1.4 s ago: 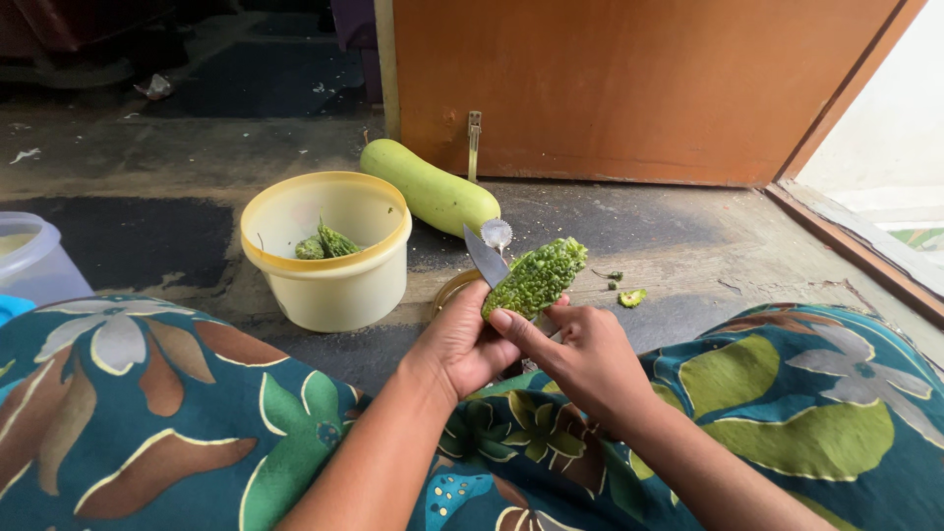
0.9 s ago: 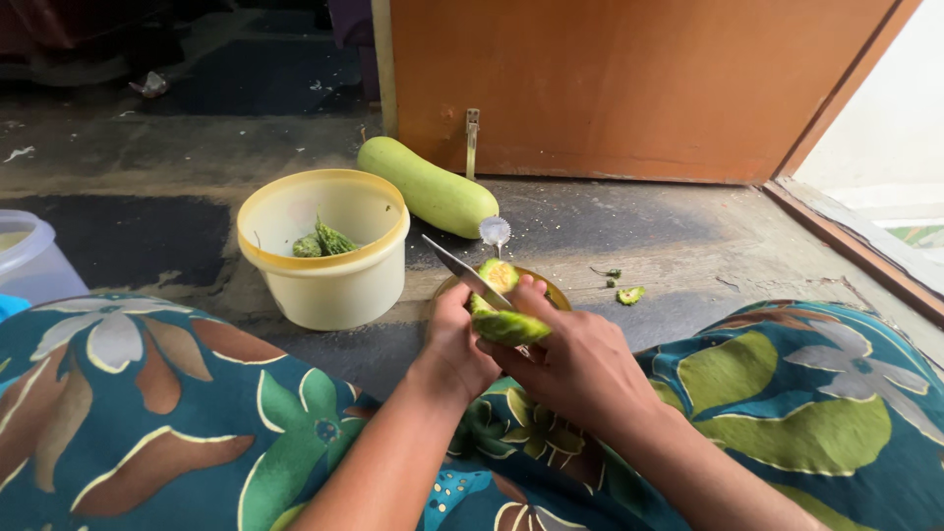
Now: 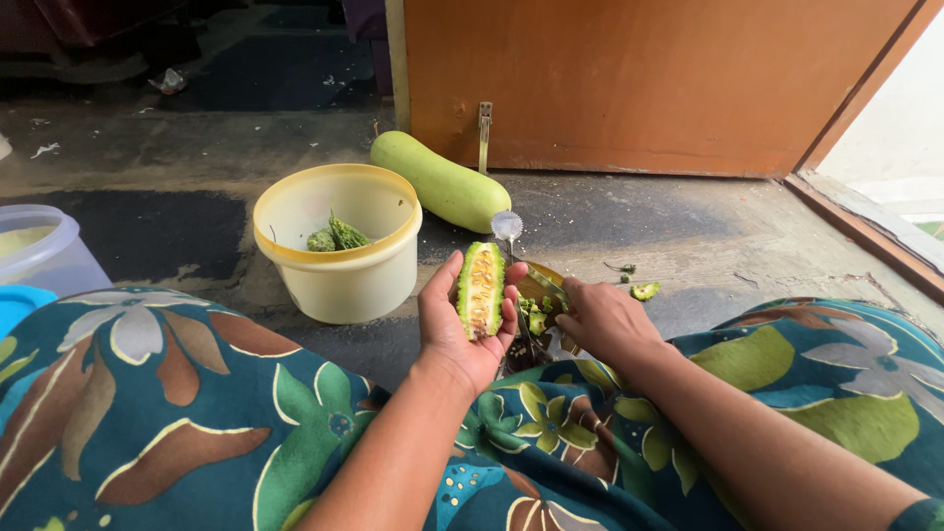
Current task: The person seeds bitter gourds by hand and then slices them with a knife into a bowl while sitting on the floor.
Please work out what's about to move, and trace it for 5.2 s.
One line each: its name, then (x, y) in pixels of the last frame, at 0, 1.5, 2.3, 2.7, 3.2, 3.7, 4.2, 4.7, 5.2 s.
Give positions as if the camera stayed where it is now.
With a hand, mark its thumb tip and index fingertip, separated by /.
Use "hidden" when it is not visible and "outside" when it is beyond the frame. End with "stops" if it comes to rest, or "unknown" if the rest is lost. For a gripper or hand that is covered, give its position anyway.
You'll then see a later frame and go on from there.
red-handled knife: (549, 288) (621, 364) (576, 246) (544, 282) (541, 316) (541, 341) (564, 360) (565, 321) (556, 368)
bitter gourd half: (481, 289) (439, 312) (481, 277) (472, 280) (461, 280) (474, 286) (478, 281) (504, 294) (494, 341)
left hand: (455, 252)/(497, 256) (424, 300)/(433, 300) (482, 277)/(466, 267) (433, 241)/(449, 264) (429, 244)/(427, 260) (459, 237)/(455, 255) (458, 242)/(464, 263) (481, 266)/(493, 280) (506, 309)/(467, 325)
right hand: (561, 321)/(577, 306) (585, 332)/(585, 344) (585, 258)/(581, 267) (556, 291)/(548, 284) (550, 325)/(556, 319) (549, 347)/(545, 341) (554, 338)/(537, 350) (575, 330)/(579, 316) (565, 371)/(562, 369)

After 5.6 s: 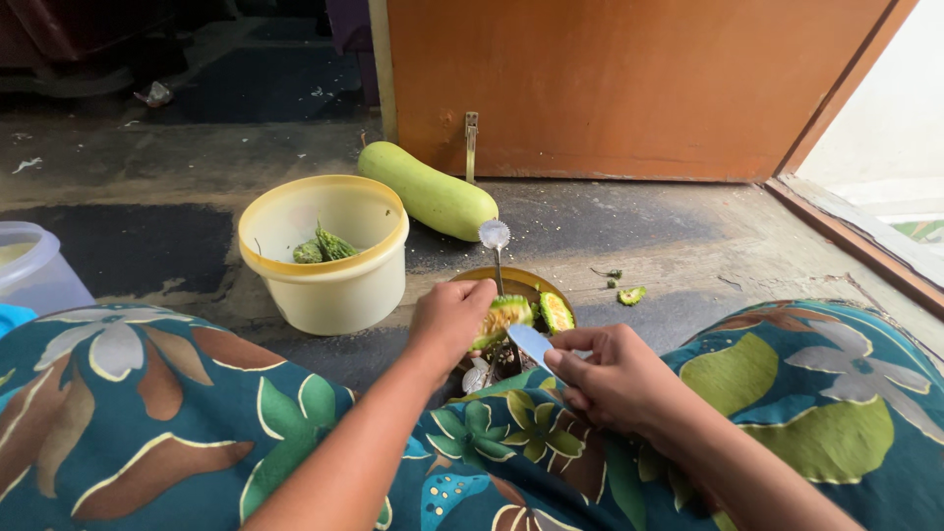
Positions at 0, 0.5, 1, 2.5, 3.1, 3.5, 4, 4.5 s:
red-handled knife: (541, 353) (536, 348) (536, 370) (592, 375) (608, 365) (612, 359) (584, 275) (507, 326)
bitter gourd half: (500, 317) (492, 330) (495, 342) (467, 385) (463, 384) (468, 382) (438, 334) (451, 312)
bitter gourd half: (556, 313) (556, 313) (556, 313) (565, 305) (576, 301) (603, 289) (599, 286) (591, 282)
round amber plate with chopped gourd: (510, 301) (510, 301) (510, 301) (524, 307) (540, 306) (579, 285) (570, 278) (570, 278)
left hand: (494, 287)/(491, 313) (491, 274)/(513, 317) (521, 311)/(516, 341) (485, 359)/(480, 360) (482, 355)/(473, 359) (482, 349)/(477, 352) (435, 297)/(435, 311) (432, 289)/(449, 275)
right hand: (539, 354)/(535, 367) (546, 353)/(547, 346) (536, 377)/(533, 384) (583, 337)/(581, 342) (602, 331)/(598, 336) (608, 318)/(603, 323) (549, 263)/(587, 255) (510, 331)/(513, 326)

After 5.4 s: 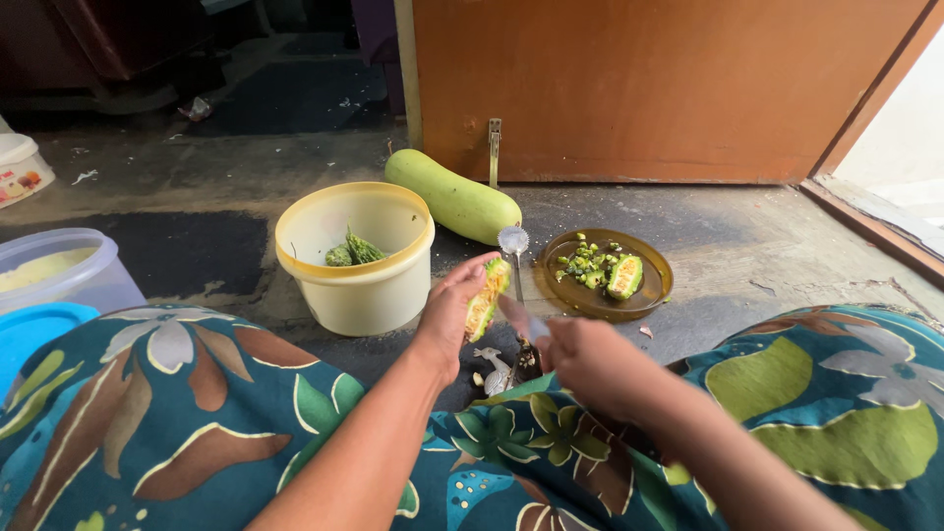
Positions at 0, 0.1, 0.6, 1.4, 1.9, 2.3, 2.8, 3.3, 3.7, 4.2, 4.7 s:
red-handled knife: (534, 327) (530, 329) (527, 334) (538, 309) (527, 292) (533, 304) (543, 310) (514, 363) (541, 316) (558, 299) (540, 298)
bitter gourd half: (485, 298) (486, 295) (484, 302) (477, 277) (490, 307) (481, 310) (474, 299) (443, 282) (456, 296) (524, 312) (524, 313)
left hand: (480, 269)/(499, 255) (480, 269)/(498, 251) (455, 262)/(495, 271) (461, 260)/(482, 263) (484, 287)/(494, 295) (468, 295)/(487, 300) (456, 275)/(478, 274) (404, 270)/(445, 266) (424, 281)/(459, 279) (502, 287)/(530, 302) (512, 294)/(525, 303)
right hand: (546, 338)/(557, 359) (538, 345)/(549, 362) (500, 371)/(544, 361) (543, 329)/(543, 308) (540, 321)/(539, 308) (534, 322)/(545, 309) (551, 321)/(559, 333) (526, 367)/(540, 407) (539, 338)/(558, 367) (515, 341)/(562, 332) (516, 329)/(567, 347)

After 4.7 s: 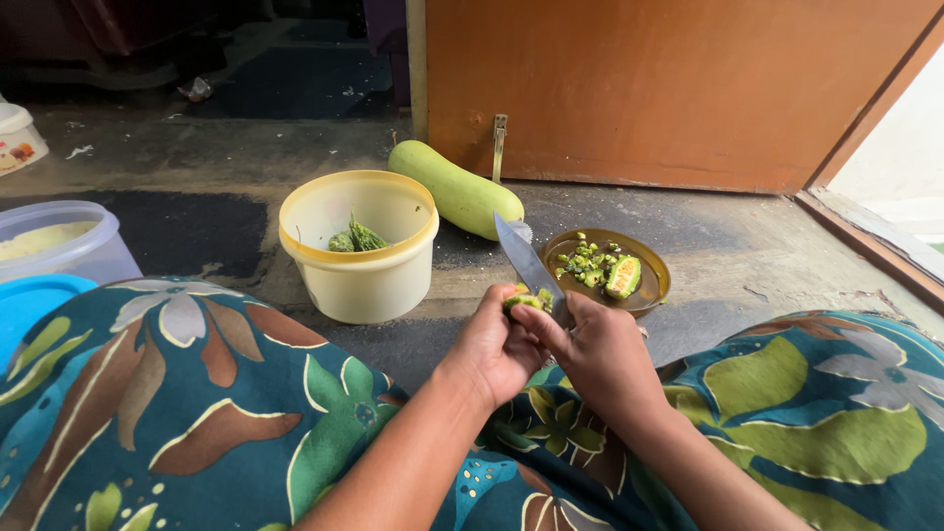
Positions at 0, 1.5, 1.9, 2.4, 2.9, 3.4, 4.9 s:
red-handled knife: (546, 288) (646, 264) (605, 271) (597, 280) (572, 280) (566, 276) (584, 284)
bitter gourd half: (527, 304) (504, 275) (510, 269) (531, 288) (536, 306) (541, 302) (492, 267)
left hand: (516, 285)/(528, 294) (490, 252)/(507, 260) (491, 258)/(499, 259) (523, 276)/(510, 275) (534, 278)/(538, 285) (540, 273)/(533, 289) (484, 235)/(494, 257)
right hand: (521, 317)/(569, 338) (632, 261)/(653, 314) (569, 286)/(591, 291) (561, 287)/(571, 291) (540, 332)/(553, 321) (540, 318)/(564, 332) (584, 303)/(568, 305)

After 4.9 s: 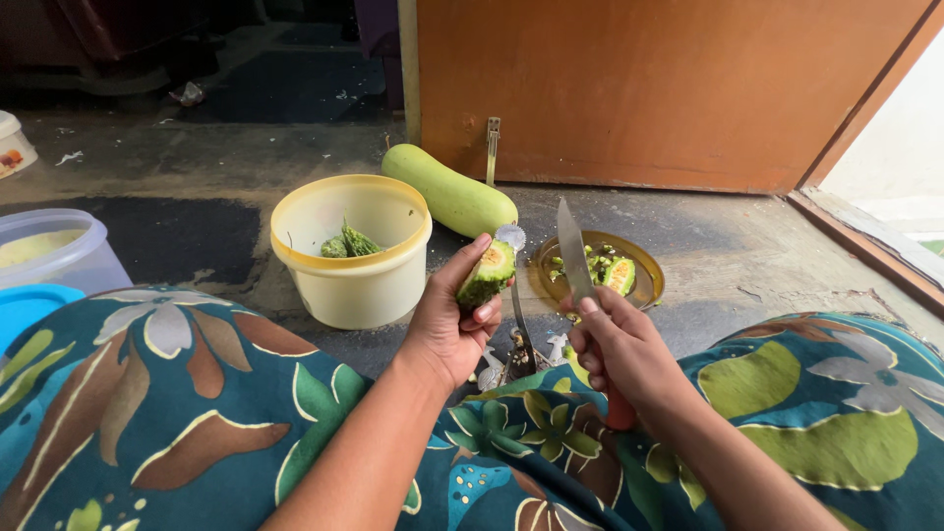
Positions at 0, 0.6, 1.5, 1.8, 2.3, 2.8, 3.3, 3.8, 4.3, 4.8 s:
red-handled knife: (581, 289) (581, 279) (527, 293) (516, 306) (501, 310) (502, 308) (532, 277) (565, 261) (517, 303) (598, 291)
bitter gourd half: (488, 273) (477, 271) (493, 302) (486, 307) (473, 317) (475, 317) (488, 310) (508, 309) (494, 313) (552, 306)
left hand: (480, 240)/(490, 263) (492, 256)/(473, 252) (450, 262)/(475, 282) (430, 259)/(470, 268) (418, 283)/(449, 286) (417, 287)/(457, 302) (425, 273)/(465, 294) (482, 251)/(488, 281) (443, 261)/(479, 293) (518, 285)/(539, 289)
right hand: (580, 308)/(565, 311) (598, 298)/(592, 285) (545, 321)/(550, 331) (531, 338)/(542, 350) (518, 353)/(525, 363) (513, 344)/(518, 374) (550, 313)/(561, 323) (552, 312)/(567, 300) (533, 333)/(549, 341) (563, 299)/(567, 302)

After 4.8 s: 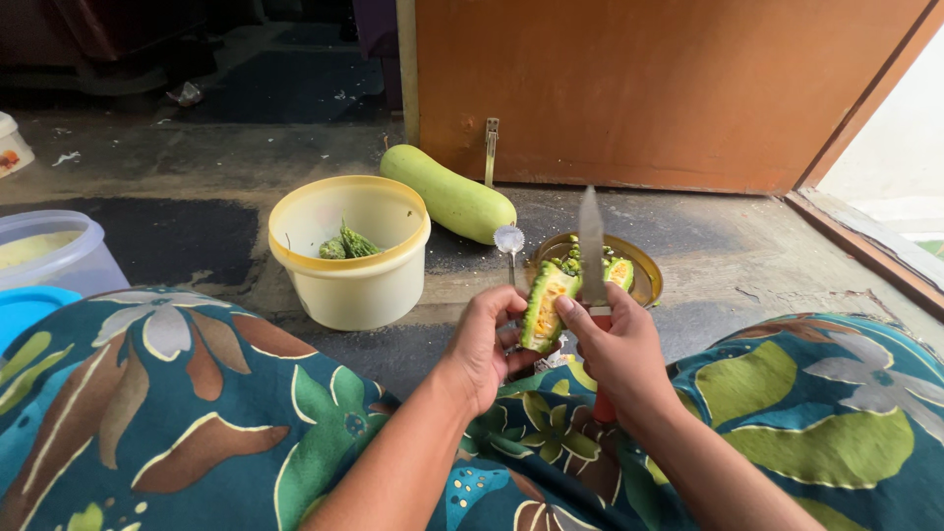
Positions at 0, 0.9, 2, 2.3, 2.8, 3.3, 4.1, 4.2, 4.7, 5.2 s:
red-handled knife: (594, 292) (524, 297) (505, 329) (503, 334) (514, 333) (513, 332) (534, 312) (532, 309) (518, 323) (541, 280)
bitter gourd half: (549, 307) (506, 317) (473, 309) (468, 308) (487, 313) (487, 312) (514, 317) (514, 319) (505, 315) (524, 316)
left hand: (515, 287)/(536, 290) (463, 264)/(521, 284) (421, 264)/(480, 281) (418, 269)/(480, 273) (429, 265)/(496, 286) (434, 256)/(500, 286) (461, 260)/(526, 290) (460, 263)/(527, 292) (465, 257)/(531, 300) (480, 251)/(539, 277)
right hand: (559, 301)/(564, 303) (537, 332)/(555, 342) (513, 373)/(532, 381) (518, 375)/(537, 385) (522, 368)/(535, 391) (520, 361)/(530, 404) (540, 347)/(554, 359) (544, 341)/(559, 360) (531, 338)/(546, 396) (525, 335)/(557, 310)

